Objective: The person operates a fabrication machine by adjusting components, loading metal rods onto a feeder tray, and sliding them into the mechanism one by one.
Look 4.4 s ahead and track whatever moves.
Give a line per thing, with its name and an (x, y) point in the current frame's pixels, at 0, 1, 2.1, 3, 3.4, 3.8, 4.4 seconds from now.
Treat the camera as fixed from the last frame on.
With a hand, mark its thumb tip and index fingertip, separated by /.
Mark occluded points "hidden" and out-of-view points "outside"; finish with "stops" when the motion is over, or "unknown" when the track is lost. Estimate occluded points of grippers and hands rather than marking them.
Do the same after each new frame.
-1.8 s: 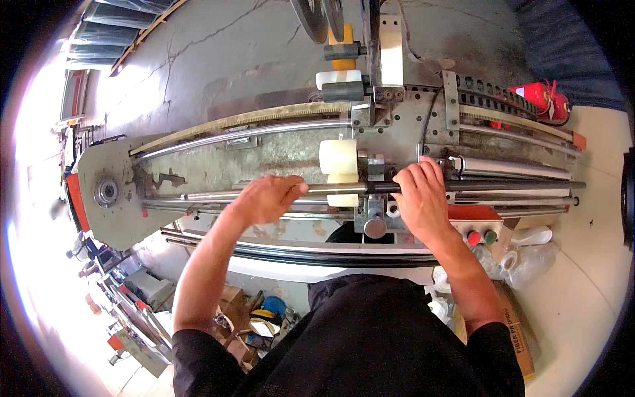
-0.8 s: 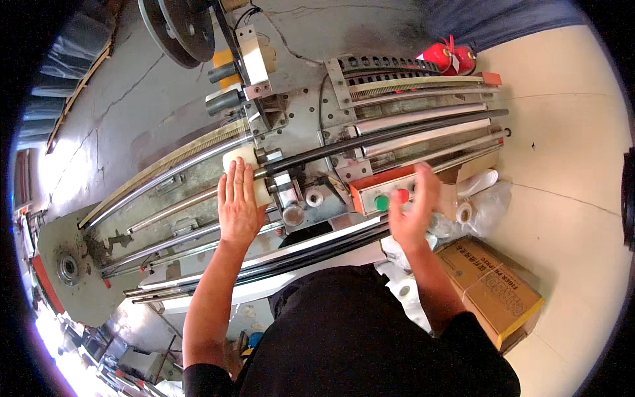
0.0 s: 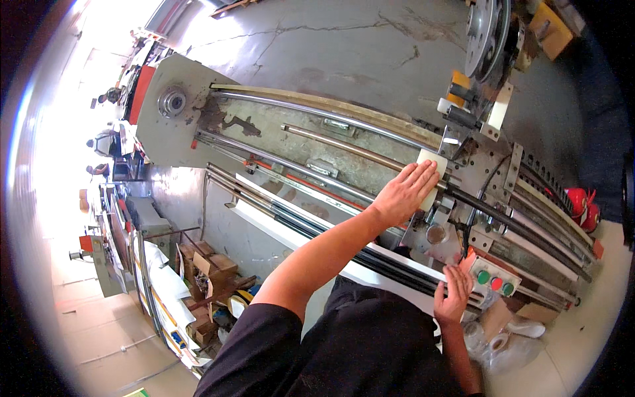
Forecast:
long metal rod with black wrapping: (458, 194) (335, 141) (294, 131) (308, 142) (298, 137) (289, 132) (286, 129)
left hand: (420, 201)/(437, 172) (317, 153)/(326, 129) (246, 138)/(252, 111) (233, 121)/(230, 115) (228, 120)/(225, 115) (250, 125)/(246, 120) (225, 117)/(222, 111)
right hand: (444, 284)/(448, 269) (302, 225)/(300, 213) (322, 202)/(352, 184) (519, 228)/(532, 222) (488, 213)/(501, 205) (399, 175)/(415, 161) (387, 169)/(399, 154)

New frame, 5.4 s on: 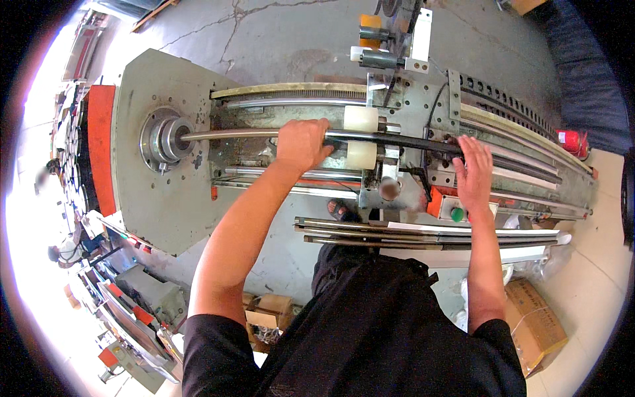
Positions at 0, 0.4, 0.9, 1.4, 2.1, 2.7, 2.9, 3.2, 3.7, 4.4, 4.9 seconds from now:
long metal rod with black wrapping: (375, 138) (377, 139) (372, 136) (376, 137) (386, 139) (380, 139) (382, 140) (387, 140) (387, 141) (395, 141) (387, 140)
left hand: (322, 147)/(314, 131) (231, 143)/(223, 135) (325, 141)/(316, 132) (263, 144)/(254, 133) (237, 142)/(231, 133) (338, 145)/(331, 134) (260, 142)/(254, 132) (265, 148)/(255, 138) (360, 147)/(352, 136) (371, 159)/(360, 137) (275, 142)/(268, 134)
right hand: (458, 158)/(463, 139) (480, 159)/(486, 143) (448, 155)/(453, 136) (474, 157)/(479, 141) (487, 159)/(491, 144) (457, 157)/(464, 139) (484, 162)/(491, 146) (487, 159)/(494, 145) (469, 157)/(476, 142) (478, 159)/(487, 145) (494, 165)/(501, 151)

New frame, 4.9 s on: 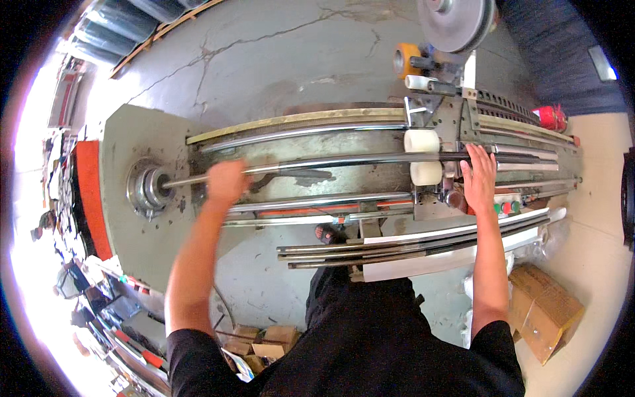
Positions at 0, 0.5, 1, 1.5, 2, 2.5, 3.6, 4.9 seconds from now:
long metal rod with black wrapping: (352, 160) (376, 156) (375, 158) (372, 160) (369, 160) (377, 160) (371, 161) (334, 165)
left hand: (251, 177)/(243, 170) (339, 174)/(328, 158) (286, 175)/(277, 167) (349, 178)/(336, 158) (307, 173)/(299, 166) (313, 182)/(301, 163) (331, 182)/(322, 154) (401, 179)/(398, 155)
right hand: (465, 162)/(470, 146) (462, 164)/(469, 147) (465, 159)/(472, 144) (468, 160)/(475, 145) (477, 161)/(481, 146) (476, 160)/(484, 146) (472, 162)/(481, 146) (469, 162)/(478, 146)

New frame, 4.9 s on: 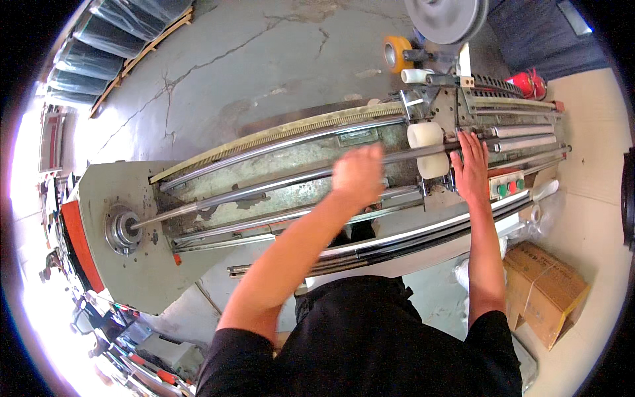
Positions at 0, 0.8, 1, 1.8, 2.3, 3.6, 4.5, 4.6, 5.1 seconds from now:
long metal rod with black wrapping: (303, 178) (313, 174) (310, 175) (299, 174) (331, 166) (336, 168) (337, 168) (331, 169) (345, 165)
left hand: (378, 182)/(371, 157) (189, 217)/(183, 209) (243, 208)/(233, 186) (223, 200)/(220, 192) (265, 195)/(254, 169) (308, 192)/(300, 163) (421, 162)/(422, 133) (420, 167)/(420, 134) (422, 169)/(422, 132)
right hand: (453, 152)/(461, 133) (456, 148)/(467, 129) (456, 148)/(466, 130) (460, 144)/(467, 127) (452, 147)/(460, 129) (417, 110)/(421, 114) (458, 122)/(450, 121) (466, 158)/(457, 155) (449, 235)/(444, 234)

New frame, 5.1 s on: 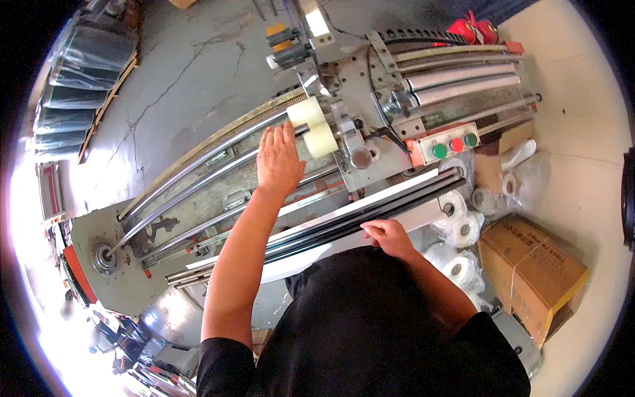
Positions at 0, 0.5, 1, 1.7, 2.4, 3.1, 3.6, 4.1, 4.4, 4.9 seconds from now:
long metal rod with black wrapping: (203, 181) (205, 181) (207, 178) (207, 179) (196, 181) (201, 182) (197, 187) (197, 190) (200, 188) (189, 190)
small strip of clear tape: hidden hidden hidden (382, 182) (308, 144) (303, 116) (302, 116) (304, 127) (322, 157) hidden
left hand: (302, 161)/(286, 122) (300, 158)/(284, 120) (309, 151)/(282, 111) (305, 133)/(290, 105) (304, 129)/(303, 129) (297, 127)/(294, 133) (293, 131)/(282, 130) (294, 135)/(284, 132) (299, 135)/(296, 132) (307, 139)/(301, 144)
right hand: (368, 227)/(365, 226) (398, 196)/(395, 189) (384, 159)/(368, 147) (384, 193)/(390, 179) (309, 150)/(318, 139) (318, 99)/(311, 109) (315, 92)/(306, 106) (315, 103)/(305, 115) (325, 141)/(314, 138) (283, 277)/(271, 282)

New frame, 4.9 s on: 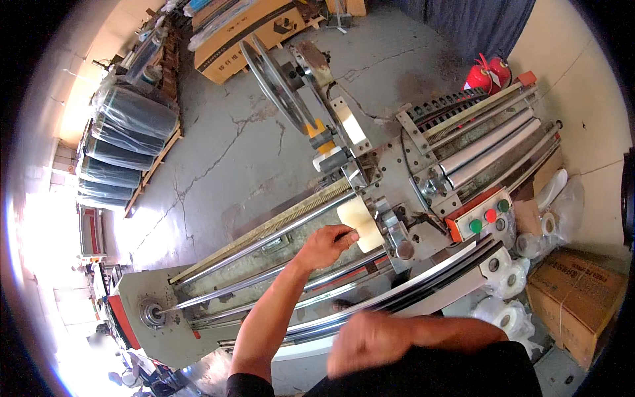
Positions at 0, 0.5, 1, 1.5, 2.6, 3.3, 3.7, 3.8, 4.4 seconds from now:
long metal rod with black wrapping: (253, 281) (259, 274) (261, 279) (283, 273) (347, 340) (357, 332) (346, 332) (348, 332) (351, 332)
left hand: (356, 236)/(351, 238) (356, 233)/(351, 239) (359, 235)/(353, 240) (297, 232)/(288, 218) (342, 339)/(341, 339) (346, 334)/(350, 340) (340, 340)/(330, 335) (340, 341)/(334, 336) (335, 343)/(332, 338)
right hand: (339, 360)/(330, 363) (422, 249)/(424, 240) (407, 285)/(405, 271) (318, 258)/(320, 266) (514, 260)/(507, 259) (494, 261)/(492, 263) (487, 255)/(491, 261) (487, 255)/(492, 260) (429, 201)/(424, 183)

